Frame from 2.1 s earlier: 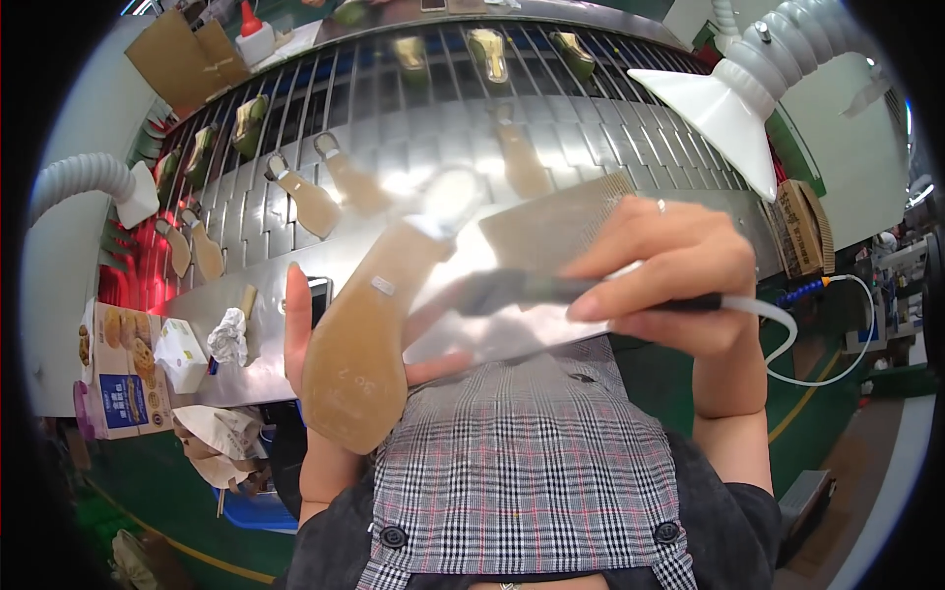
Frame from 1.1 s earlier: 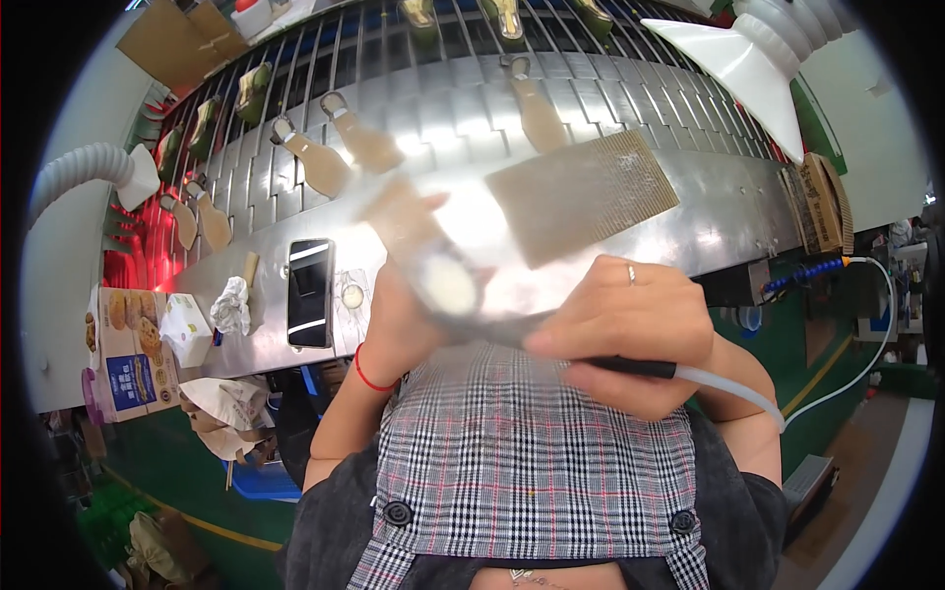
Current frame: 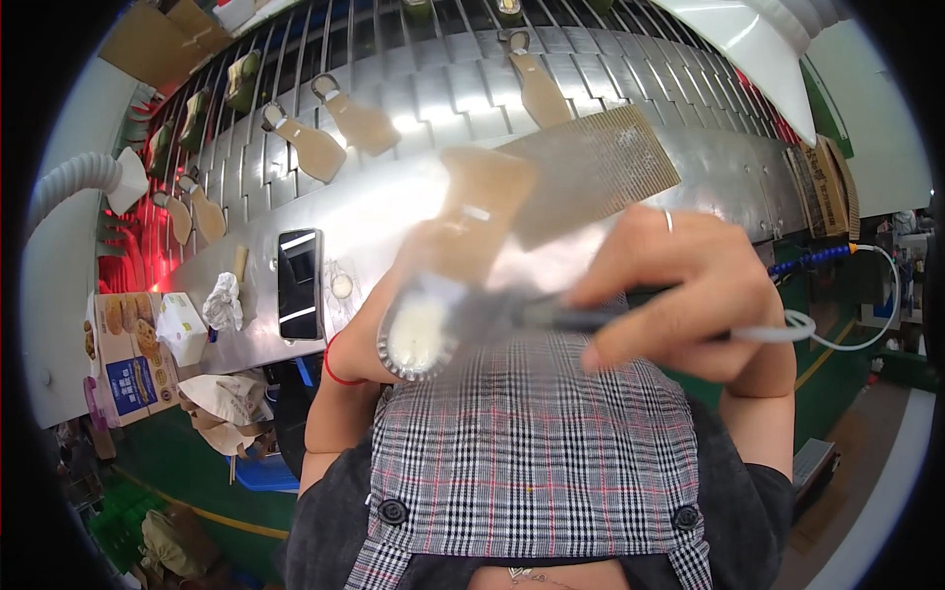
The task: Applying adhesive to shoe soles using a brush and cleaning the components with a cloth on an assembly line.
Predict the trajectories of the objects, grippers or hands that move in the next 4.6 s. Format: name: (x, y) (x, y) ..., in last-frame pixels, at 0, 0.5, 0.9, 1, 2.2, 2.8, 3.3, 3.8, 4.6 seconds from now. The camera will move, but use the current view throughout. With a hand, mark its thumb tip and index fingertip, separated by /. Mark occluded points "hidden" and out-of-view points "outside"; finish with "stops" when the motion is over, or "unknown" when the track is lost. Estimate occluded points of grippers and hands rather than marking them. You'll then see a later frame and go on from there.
tan high-heel shoe sole: (458, 251) (460, 243) (478, 234) (472, 230) (618, 71) stops
black glue brush with feed tube: (591, 317) (607, 305) (657, 230) (693, 265) (694, 206) (617, 163) (594, 170) stops
crumpled white cloth: (222, 304) (222, 304) (222, 304) (222, 304) (222, 304) (222, 304) (218, 307) (487, 273) (592, 231)
left hand: (464, 322)/(456, 217) (470, 355)/(449, 224) (489, 352)/(478, 247) (486, 348)/(475, 243) (547, 91)/(582, 107) (329, 192)/(414, 148) (220, 317)/(194, 315) (477, 277)/(466, 190) (578, 296)/(549, 170)
right hand: (640, 359)/(613, 361) (663, 334)/(636, 336) (688, 281)/(675, 263) (718, 301)/(713, 295) (706, 226)/(699, 204) (639, 190)/(628, 165) (587, 196)/(563, 174) (505, 278)/(482, 208) (560, 231)/(577, 191)

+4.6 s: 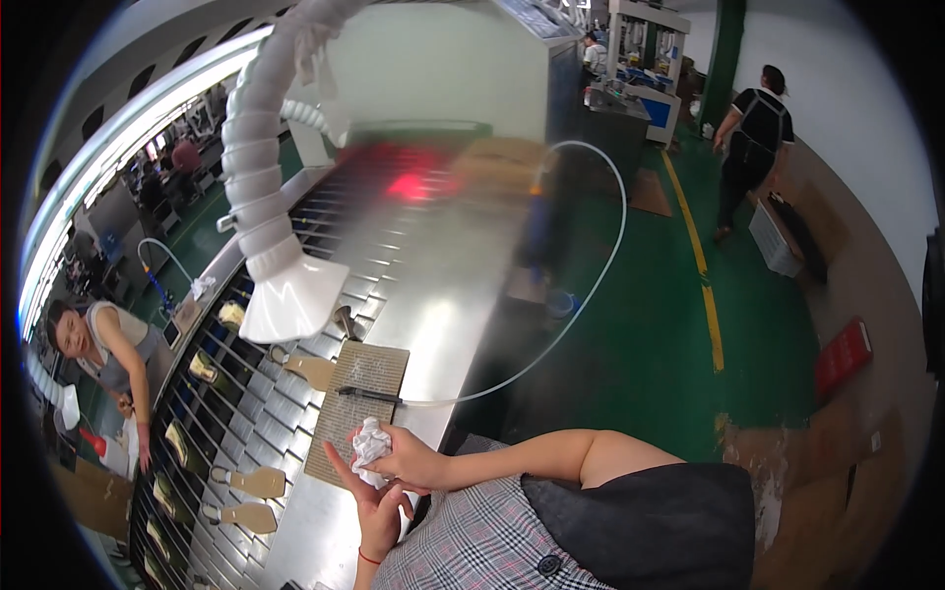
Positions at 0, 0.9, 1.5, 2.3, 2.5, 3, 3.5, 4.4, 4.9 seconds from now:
tan high-heel shoe sole: (307, 369) (307, 369) (307, 369) (307, 369) (307, 369) (307, 369) (287, 399) (246, 468) (226, 523)
crumpled white cloth: (371, 448) (375, 446) (320, 563) (351, 533) (353, 559) (336, 582) stops
corrugated cardboard mat: (357, 412) (357, 412) (357, 412) (357, 412) (361, 423) (378, 427) stops
left hand: (399, 486)/(325, 444) (358, 526)/(331, 497) outside (370, 546)/(329, 524) (362, 564)/(336, 539) (393, 499)/(347, 473) (313, 408)/(324, 398) (242, 477)/(245, 442) (215, 533)/(211, 487)
right hand: (361, 465)/(348, 436) (378, 469)/(363, 433) (332, 555)/(313, 559) (352, 528)/(329, 518) (366, 397)/(358, 371) (434, 409)/(413, 359) (481, 442)/(495, 404) (381, 416)/(370, 402) (384, 415)/(375, 397)

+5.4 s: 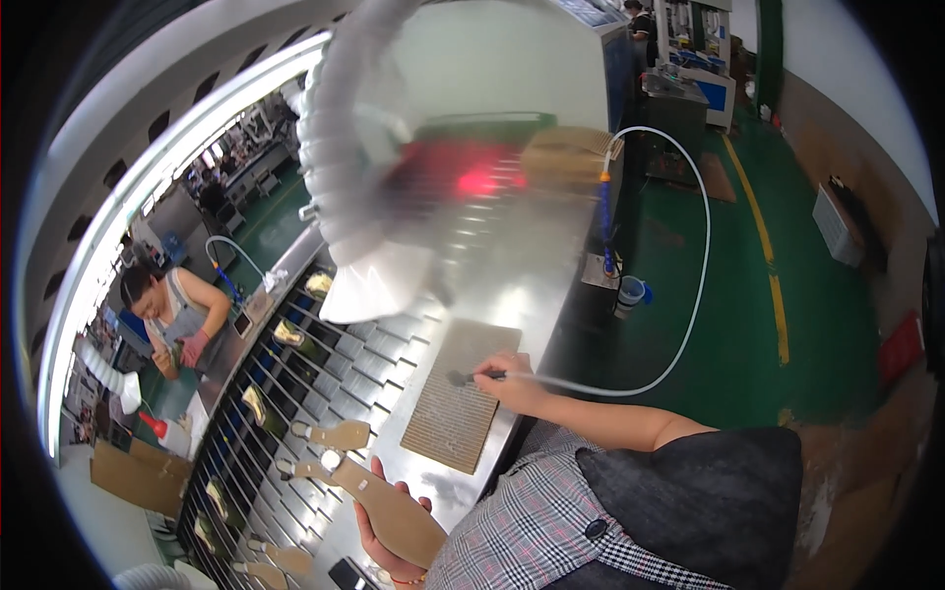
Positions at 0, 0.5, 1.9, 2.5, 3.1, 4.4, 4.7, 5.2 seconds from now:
tan high-heel shoe sole: (384, 506) (343, 461) (343, 496) (348, 503) (348, 524) (365, 543) (334, 547) (314, 493)
black glue brush with feed tube: (484, 376) (385, 429) (403, 544) (418, 565) (372, 507) (396, 481) (381, 476) (382, 507)
left hand: (351, 504)/(370, 468) (339, 456)/(327, 428) (301, 498)/(307, 455) (306, 501)/(325, 460) (288, 519)/(317, 476) (288, 557)/(341, 508) (329, 558)/(332, 525) (390, 506)/(358, 499)
right hand: (476, 381)/(477, 375) (398, 435)/(382, 426) (430, 539)/(405, 542) (436, 541)/(413, 551) (417, 522)/(396, 531) (423, 470)/(398, 467) (408, 483)/(384, 475) (414, 520)/(382, 515)

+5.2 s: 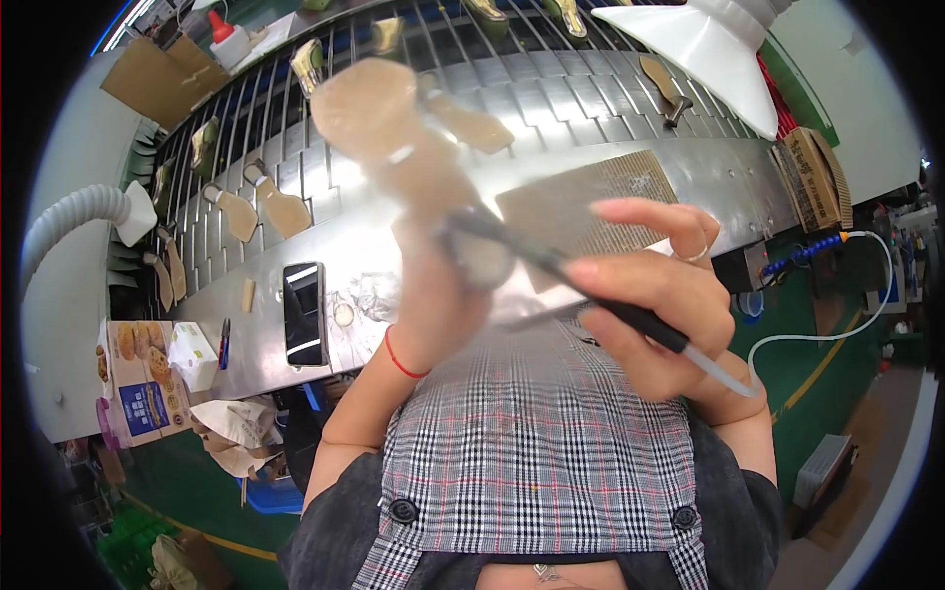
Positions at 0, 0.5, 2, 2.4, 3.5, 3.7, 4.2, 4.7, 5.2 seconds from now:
tan high-heel shoe sole: (413, 162) (465, 183) (576, 93) (584, 76) stops
tan high-heel shoe sole: (472, 124) (472, 124) (472, 124) (472, 124) (406, 208) (382, 217) (337, 216) (353, 227) (367, 244)
black glue brush with feed tube: (569, 276) (562, 308) (721, 196) (696, 215) (464, 334) (461, 329) (452, 336) (460, 305) (469, 311)
left hand: (491, 256)/(470, 217) (504, 277)/(465, 205) (579, 138)/(568, 121) (530, 116)/(493, 95) (381, 203)/(396, 145) (353, 209)/(365, 149) (299, 194)/(319, 122) (301, 186)/(358, 134) (326, 185)/(408, 149)
right hand: (586, 328)/(571, 291) (603, 340)/(585, 326) (734, 226)/(728, 200) (711, 232)/(703, 210) (485, 330)/(475, 301) (477, 367)/(456, 339) (484, 370)/(453, 342) (498, 339)/(470, 314) (505, 353)/(472, 336)

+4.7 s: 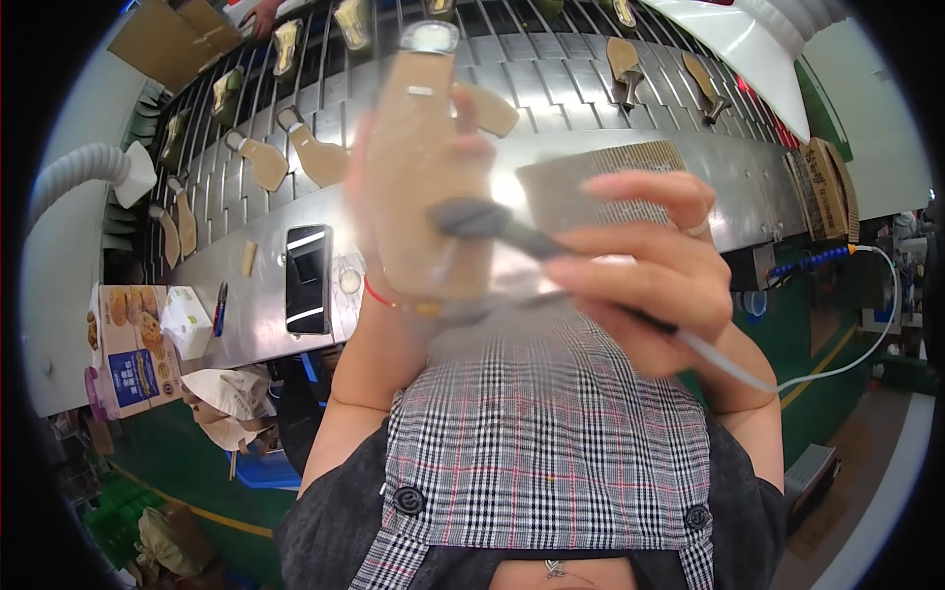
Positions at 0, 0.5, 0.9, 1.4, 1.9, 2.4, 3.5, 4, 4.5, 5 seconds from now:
tan high-heel shoe sole: (422, 170) (434, 190) (437, 209) (443, 222) (433, 223) (425, 224) (449, 142) (494, 198) (492, 212) (494, 219)
black glue brush with feed tube: (554, 258) (564, 265) (563, 366) (619, 324) (632, 243) (681, 160) (583, 267) (594, 297) (642, 311) (691, 244)
left hand: (365, 119)/(433, 76) (392, 122)/(484, 100) (374, 119)/(504, 114) (348, 127)/(504, 120) (322, 149)/(485, 136) (312, 165)/(472, 151) (503, 248)/(483, 181) (493, 287)/(486, 211) (466, 325)/(461, 216) (474, 325)/(474, 231)
right hand: (587, 298)/(568, 267) (595, 312)/(570, 290) (621, 395)/(598, 399) (686, 371)/(658, 358) (677, 319)/(655, 297) (709, 224)/(694, 192) (605, 307)/(591, 282) (644, 322)/(630, 314) (684, 347)/(674, 328) (717, 319)/(710, 281)

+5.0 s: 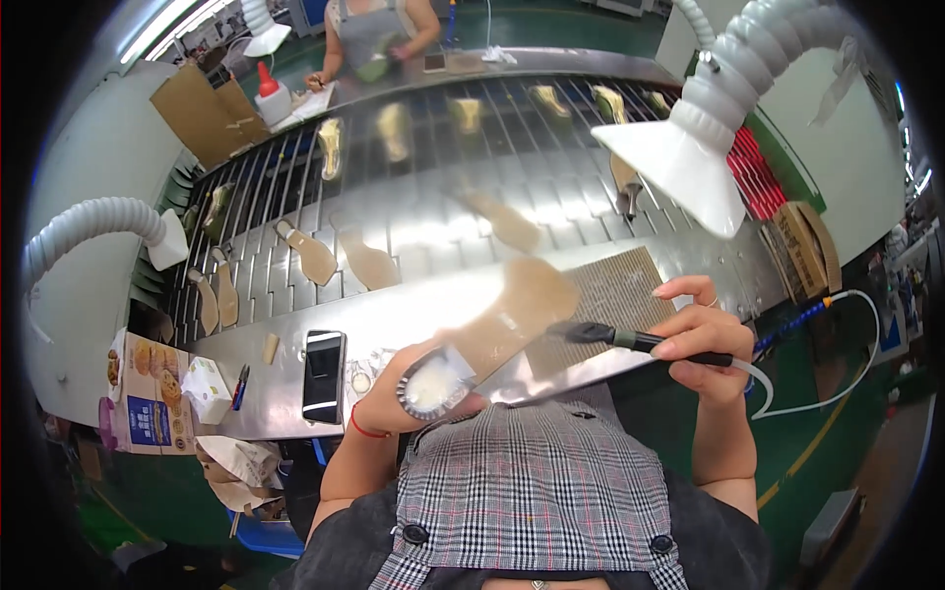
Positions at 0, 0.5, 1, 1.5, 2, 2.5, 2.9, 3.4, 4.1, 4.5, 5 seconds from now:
tan high-heel shoe sole: (495, 332) (505, 327) (502, 341) (490, 344) (503, 321) (531, 301) (501, 296) (443, 310) (469, 293) (528, 249) (583, 202)
black glue brush with feed tube: (638, 341) (642, 324) (639, 326) (655, 336) (685, 309) (653, 285) (607, 305) (584, 311) stops
left hand: (479, 415)/(478, 343) (490, 411)/(490, 346) (485, 423)/(485, 354) (469, 431)/(469, 353) (481, 390)/(488, 354) (500, 368)/(527, 320) (506, 358)/(493, 314) (434, 332)/(458, 293) (475, 343)/(466, 310) (528, 302)/(522, 241) (608, 210)/(589, 196)
right hand: (663, 392)/(652, 365) (667, 360)/(658, 332) (662, 363)/(653, 336) (688, 371)/(669, 342) (736, 330)/(710, 300) (689, 305)/(670, 282) (613, 323)/(595, 297) (533, 339)/(513, 286) (526, 432)/(502, 393) (589, 421)/(577, 415) (594, 402)/(593, 387)

